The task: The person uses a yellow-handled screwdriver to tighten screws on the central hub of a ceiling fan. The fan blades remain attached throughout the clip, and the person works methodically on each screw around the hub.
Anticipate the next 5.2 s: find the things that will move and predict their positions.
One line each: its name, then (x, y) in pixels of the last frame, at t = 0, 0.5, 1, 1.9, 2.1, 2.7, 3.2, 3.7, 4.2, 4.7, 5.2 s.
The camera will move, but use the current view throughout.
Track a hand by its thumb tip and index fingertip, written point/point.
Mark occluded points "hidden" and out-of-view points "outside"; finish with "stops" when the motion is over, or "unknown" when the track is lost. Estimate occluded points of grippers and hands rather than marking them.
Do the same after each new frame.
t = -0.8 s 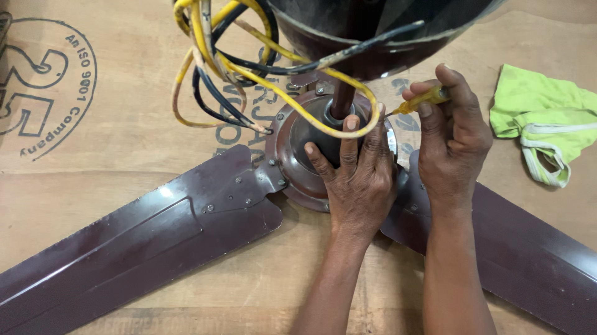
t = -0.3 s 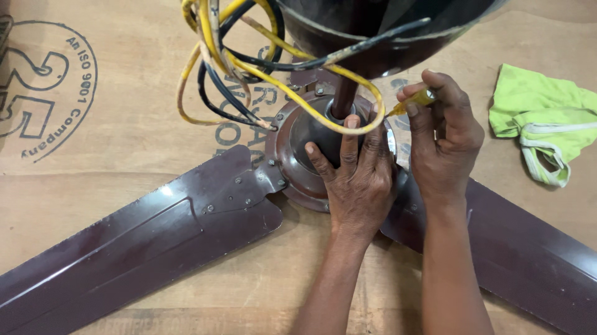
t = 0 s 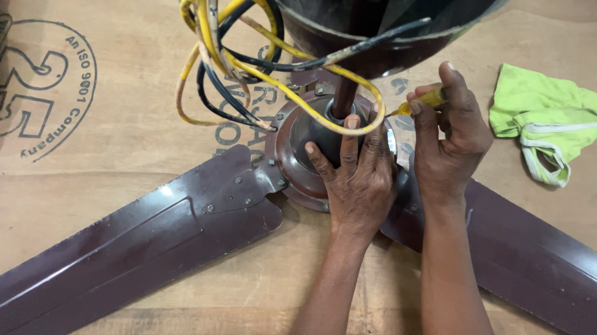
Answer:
yellow-handled screwdriver: (416, 104) (416, 102) (414, 99) (407, 87) (405, 89) (401, 90) (399, 89) (400, 93) stops
left hand: (386, 150)/(379, 134) (387, 152)/(381, 131) (387, 150)/(380, 130) (389, 152)/(382, 137) (388, 151)/(381, 136) (389, 151)/(383, 139) (388, 152)/(381, 153) (390, 152)/(382, 143) (391, 151)/(382, 133) (388, 152)/(381, 129) (391, 153)/(384, 144)
right hand: (408, 102)/(443, 66) (410, 101)/(436, 76) (423, 102)/(436, 68) (416, 77)/(420, 62) (412, 76)/(420, 66) (406, 75)/(412, 56) (408, 72)/(402, 65) (391, 72)/(400, 61) (410, 77)/(403, 59) (399, 76)/(407, 53) (398, 71)/(408, 51)

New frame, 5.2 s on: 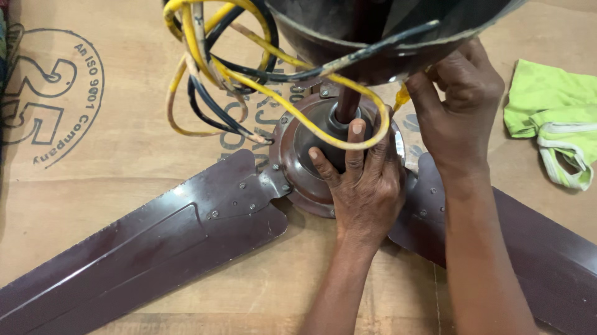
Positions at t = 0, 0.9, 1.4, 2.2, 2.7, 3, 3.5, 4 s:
left hand: (395, 153)/(389, 144) (393, 151)/(385, 131) stops
right hand: (401, 70)/(411, 48) (407, 77)/(414, 67) (405, 69)/(418, 70) (414, 80)/(413, 69) (412, 74)/(427, 72) (408, 70)/(421, 65) (397, 85)/(417, 78) (394, 76)/(407, 76)

